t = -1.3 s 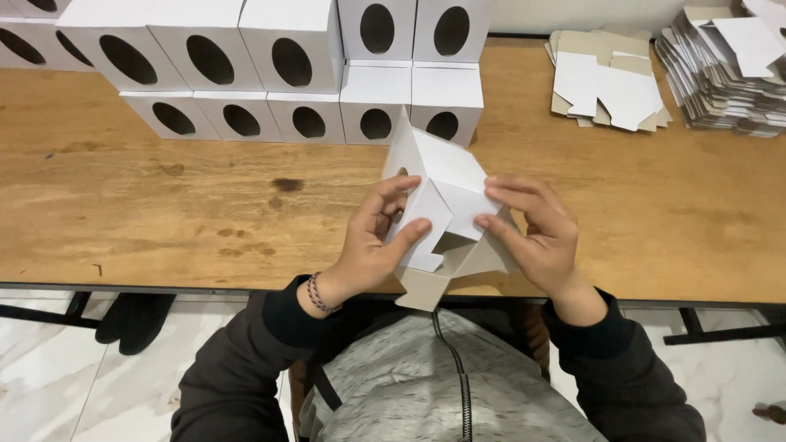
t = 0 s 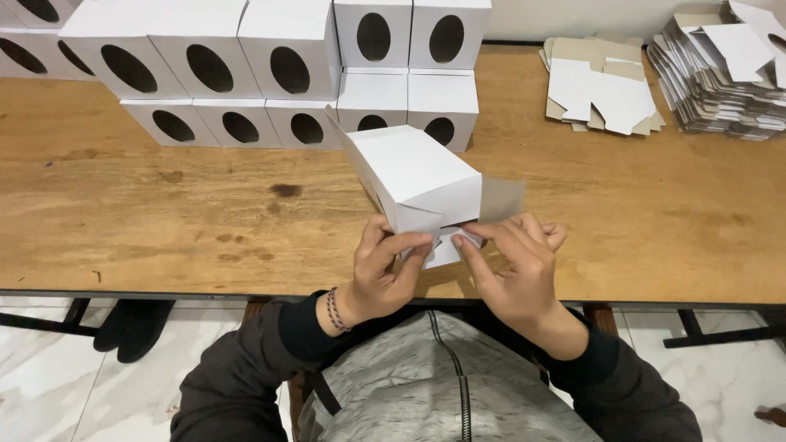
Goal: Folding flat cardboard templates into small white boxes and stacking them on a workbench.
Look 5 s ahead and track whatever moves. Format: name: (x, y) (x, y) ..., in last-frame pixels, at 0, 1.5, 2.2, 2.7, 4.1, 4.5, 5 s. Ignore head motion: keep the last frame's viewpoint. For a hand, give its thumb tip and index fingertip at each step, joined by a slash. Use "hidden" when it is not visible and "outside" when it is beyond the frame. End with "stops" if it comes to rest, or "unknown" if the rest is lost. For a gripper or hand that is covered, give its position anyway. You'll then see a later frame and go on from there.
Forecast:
white cardboard box with oval window: (424, 190) (426, 218) (433, 205) (428, 179) (453, 210) stops
left hand: (422, 242)/(426, 235) (431, 256)/(413, 209) (416, 255)/(388, 196) (420, 255)/(390, 218) (426, 191)/(405, 153) (429, 216)/(441, 185) (431, 217)/(443, 199)
right hand: (457, 238)/(460, 230) (459, 245)/(495, 213) (475, 242)/(509, 180) (508, 275)/(487, 220) (499, 174)/(498, 141) (481, 215)/(481, 193) (483, 217)/(482, 203)

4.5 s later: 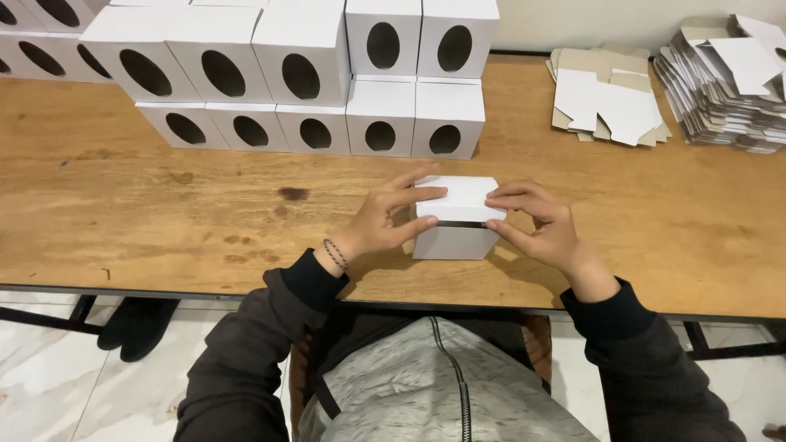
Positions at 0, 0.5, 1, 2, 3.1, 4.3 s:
white cardboard box with oval window: (457, 217) (455, 219) (456, 220) (451, 204) (381, 55) (378, 59)
left hand: (434, 221)/(446, 192) (436, 223)/(448, 205) (440, 231)/(455, 217) (470, 232)/(453, 196) (345, 81)/(346, 82) (433, 186)/(414, 164)
right hand: (486, 222)/(486, 200) (487, 224)/(487, 210) (485, 230)/(484, 223) (431, 259)/(506, 201) (408, 83)/(422, 49) (469, 183)/(481, 166)

